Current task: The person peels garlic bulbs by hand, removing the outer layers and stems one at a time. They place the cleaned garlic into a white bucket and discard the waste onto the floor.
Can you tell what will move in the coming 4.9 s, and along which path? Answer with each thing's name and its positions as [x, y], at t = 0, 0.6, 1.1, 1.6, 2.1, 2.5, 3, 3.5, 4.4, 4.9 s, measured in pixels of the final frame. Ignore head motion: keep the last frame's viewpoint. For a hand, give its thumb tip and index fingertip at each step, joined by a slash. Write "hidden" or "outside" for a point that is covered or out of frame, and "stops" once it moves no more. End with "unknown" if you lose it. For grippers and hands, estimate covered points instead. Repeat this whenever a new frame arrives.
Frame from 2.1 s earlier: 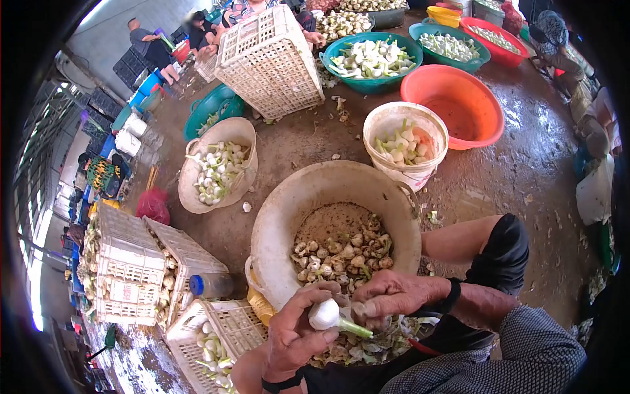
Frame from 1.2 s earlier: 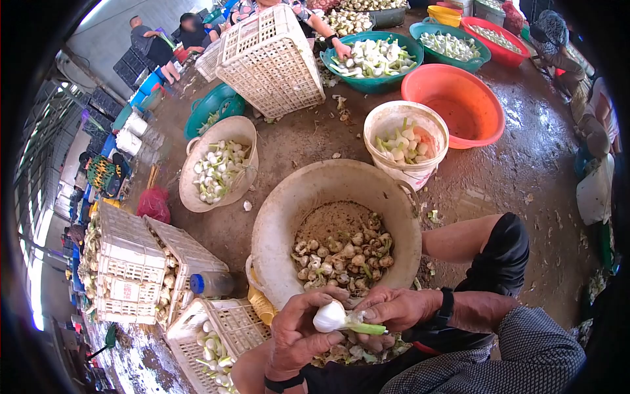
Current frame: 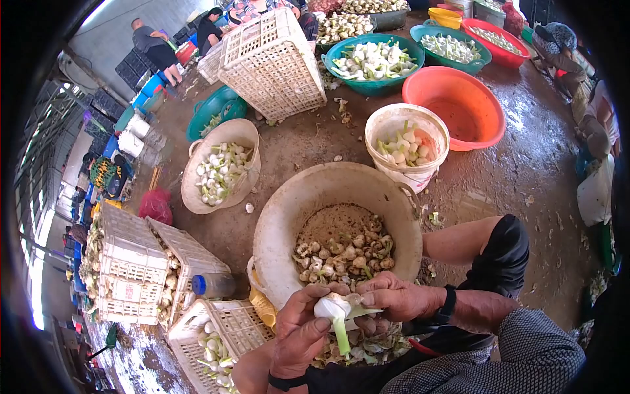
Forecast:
white garlic bulb with green stem: [333, 308] [335, 308] [331, 309] [308, 305] [318, 302] [329, 308] [334, 309] stops
left hand: [326, 321]/[324, 287] [325, 322]/[327, 287] [310, 316]/[327, 284] [296, 305]/[312, 287] [327, 319]/[314, 284] [343, 319]/[325, 296] [351, 319]/[327, 294] [352, 324]/[332, 303] [352, 322]/[330, 301] [345, 316]/[336, 300]
right hand: [363, 299]/[360, 319] [370, 287]/[366, 306] [377, 282]/[374, 303] [363, 268]/[362, 278] [356, 327]/[358, 321] [348, 306]/[349, 304] [352, 309]/[344, 296] [354, 317]/[344, 308] [355, 309]/[351, 302] [354, 307]/[350, 300]

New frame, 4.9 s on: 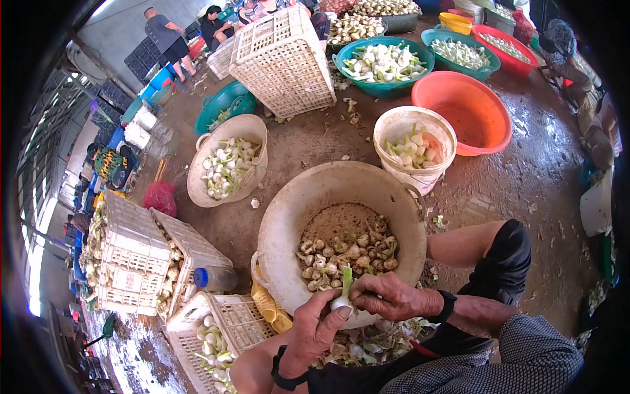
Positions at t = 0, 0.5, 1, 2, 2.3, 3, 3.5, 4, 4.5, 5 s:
white garlic bulb with green stem: [343, 306] [341, 308] [334, 303] [338, 303] [362, 223] hidden hidden hidden hidden hidden
left hand: [350, 312]/[341, 296] [337, 302]/[337, 294] [325, 301]/[325, 290] [338, 309]/[333, 291] [335, 311]/[325, 285] [302, 337]/[305, 307] [210, 336]/[225, 329] [206, 312]/[227, 306] [255, 303]/[272, 291] [290, 307]/[289, 284]
right hand: [360, 303]/[355, 296] [359, 310]/[355, 301] [358, 324]/[356, 318] [357, 304]/[358, 321] [382, 238]/[373, 251] [364, 260]/[367, 266] [336, 252]/[344, 256] [313, 272]/[317, 264] [346, 268]/[344, 265] [341, 286]/[331, 282]

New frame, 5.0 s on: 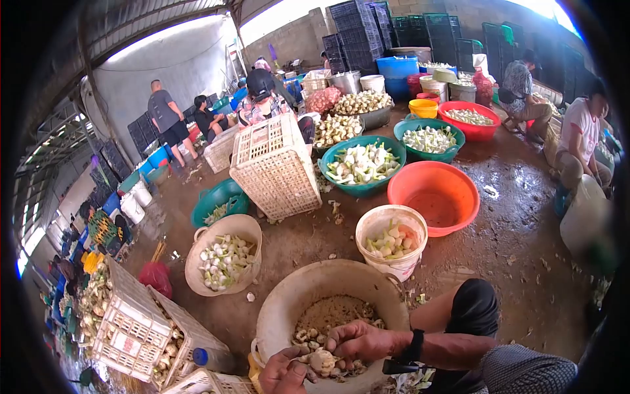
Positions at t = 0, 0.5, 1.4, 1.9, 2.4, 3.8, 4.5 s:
garlic bulb with green stem: [322, 361] [327, 367] [309, 303] [300, 309] [309, 315] [290, 324] [292, 317]
left hand: [299, 364]/[297, 350] [318, 364]/[321, 352] [300, 304]/[300, 297] [297, 313]/[292, 305] [308, 314]/[299, 309] [269, 317]/[281, 311] [272, 314]/[290, 303]
right hand: [336, 352]/[328, 349] [343, 354]/[335, 353] [326, 310]/[324, 313] [313, 316]/[317, 317] [325, 318]/[327, 320] [318, 327]/[316, 328] [323, 312]/[327, 330]

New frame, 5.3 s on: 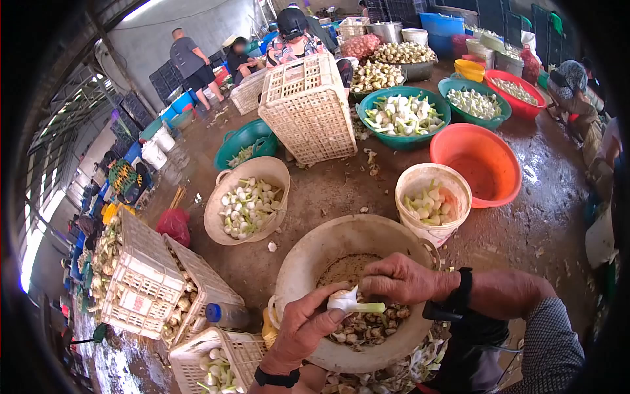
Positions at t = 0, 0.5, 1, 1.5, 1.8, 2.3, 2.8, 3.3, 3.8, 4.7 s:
garlic bulb with green stem: [343, 302] [330, 307] [334, 306] [329, 306] [308, 294] [314, 300] [387, 238] hidden hidden hidden
left hand: [340, 312]/[343, 286] [331, 327]/[329, 291] [340, 321]/[331, 292] [320, 315]/[326, 288] [284, 293]/[310, 278] [298, 299]/[312, 281] [348, 318]/[332, 290] [316, 313]/[312, 288] [290, 323]/[275, 301] [324, 336]/[312, 294]
right hand: [364, 285]/[368, 296] [368, 276]/[374, 293] [361, 303]/[365, 320] [364, 320]/[376, 331] [380, 363]/[386, 351] [364, 299]/[357, 295] [411, 229]/[406, 225] [407, 238]/[402, 240] [347, 289]/[353, 285] [336, 277]/[332, 291]

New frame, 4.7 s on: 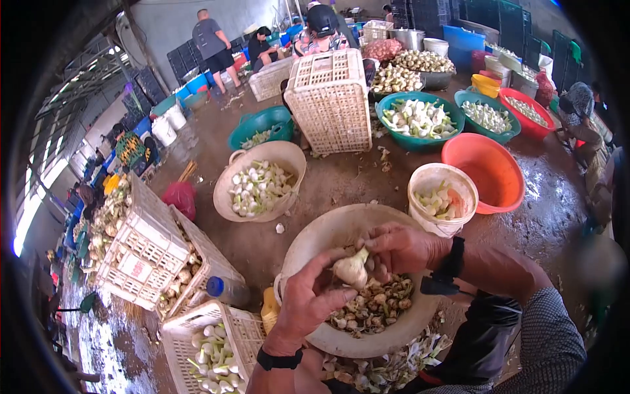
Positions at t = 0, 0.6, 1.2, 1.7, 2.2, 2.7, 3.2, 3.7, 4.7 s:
large garlic bulb: [350, 270] [363, 267] [362, 271] [368, 275] [364, 272] [367, 273] [340, 277] [350, 282] [367, 258]
left hand: [356, 293]/[344, 254] [363, 276]/[363, 250] [366, 280]/[357, 260] [371, 286]/[362, 263] [366, 283]/[357, 260] [371, 286]/[363, 264] [320, 268]/[340, 253] [332, 265]/[354, 259] [355, 265]/[350, 259]
right hand: [369, 238]/[362, 253] [378, 261]/[376, 283] [380, 269]/[381, 275] [388, 275]/[386, 274] [384, 269]/[380, 274] [390, 270]/[386, 269] [383, 310]/[376, 305] [383, 297]/[379, 296] [388, 274]/[380, 268]

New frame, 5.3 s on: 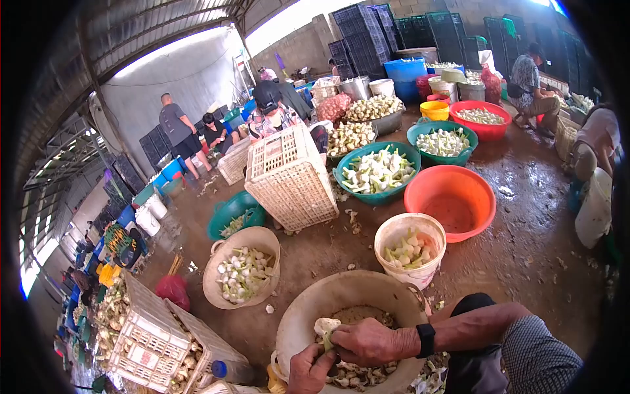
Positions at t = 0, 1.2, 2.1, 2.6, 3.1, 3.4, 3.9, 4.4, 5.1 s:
large garlic bulb: [327, 328] [335, 337] [341, 349] [335, 351] [342, 347] [351, 341] [395, 243] hidden hidden
left hand: [332, 350]/[332, 358] [317, 360]/[327, 362] [327, 355]/[327, 356] [315, 357]/[322, 354] [295, 358]/[304, 353] [294, 360]/[303, 356] outside outside [258, 373]/[279, 371]
right hand: [340, 355]/[343, 342] [339, 317]/[334, 322] [339, 339]/[337, 349] [342, 342]/[328, 344] [353, 352]/[332, 345] [365, 346]/[340, 340] [399, 249]/[395, 233] [391, 281]/[390, 277] [358, 350]/[354, 344]

